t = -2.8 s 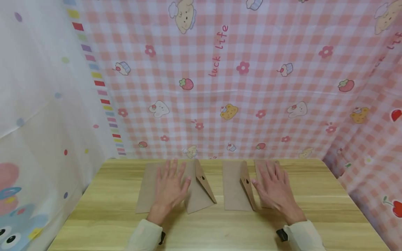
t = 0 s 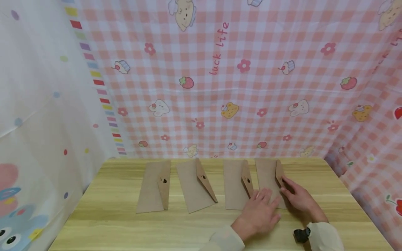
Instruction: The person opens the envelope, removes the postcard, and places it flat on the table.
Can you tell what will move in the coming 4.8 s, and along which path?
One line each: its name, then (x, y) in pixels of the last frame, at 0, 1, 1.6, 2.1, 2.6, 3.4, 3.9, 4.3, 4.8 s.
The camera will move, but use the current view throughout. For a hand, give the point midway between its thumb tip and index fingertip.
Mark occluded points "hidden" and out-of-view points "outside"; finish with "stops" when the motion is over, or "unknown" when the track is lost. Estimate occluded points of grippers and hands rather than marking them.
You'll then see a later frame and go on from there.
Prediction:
left hand: (277, 202) (278, 210) stops
right hand: (277, 180) (275, 180) (276, 179) (276, 179) (278, 178) (285, 179) (289, 181) (289, 183) (285, 181)

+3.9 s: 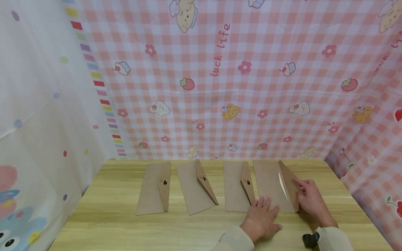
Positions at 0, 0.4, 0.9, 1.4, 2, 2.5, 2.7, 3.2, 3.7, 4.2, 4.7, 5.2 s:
right hand: (290, 182) (289, 184) (286, 182) (282, 180) stops

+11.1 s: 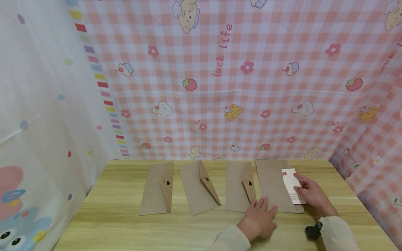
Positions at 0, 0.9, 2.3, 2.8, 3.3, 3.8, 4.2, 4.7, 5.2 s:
white postcard with red lettering: (292, 186) (293, 186) (296, 186) (297, 186) (299, 186) (301, 187) (303, 187) (303, 187) (307, 186)
right hand: (289, 178) (290, 177) (295, 178) (296, 178) (299, 178) (302, 179) (304, 179) (304, 178) (308, 178)

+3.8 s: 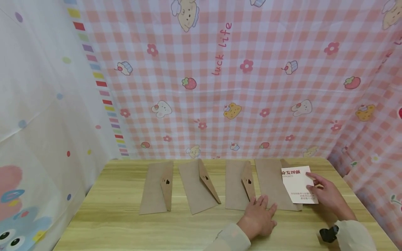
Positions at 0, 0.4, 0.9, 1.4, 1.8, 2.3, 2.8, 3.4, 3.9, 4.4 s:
white postcard with red lettering: (300, 185) (302, 186) (302, 185) (306, 184) (307, 184) (308, 185) (306, 187) (304, 191) (302, 196) (302, 204)
right hand: (301, 177) (303, 177) (303, 177) (307, 176) (309, 176) (309, 176) (308, 178) (307, 181) (306, 185) (305, 192)

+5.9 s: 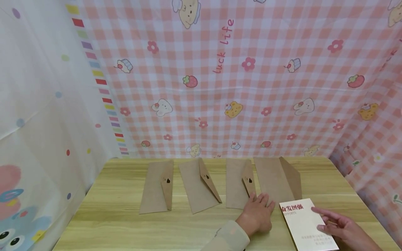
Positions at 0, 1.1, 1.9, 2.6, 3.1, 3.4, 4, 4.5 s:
white postcard with red lettering: (307, 224) (305, 231) (302, 232) (300, 232) (300, 233) (298, 233) stops
right hand: (308, 211) (308, 217) (308, 221) (306, 222) (307, 222) (306, 222) (305, 222) (302, 217)

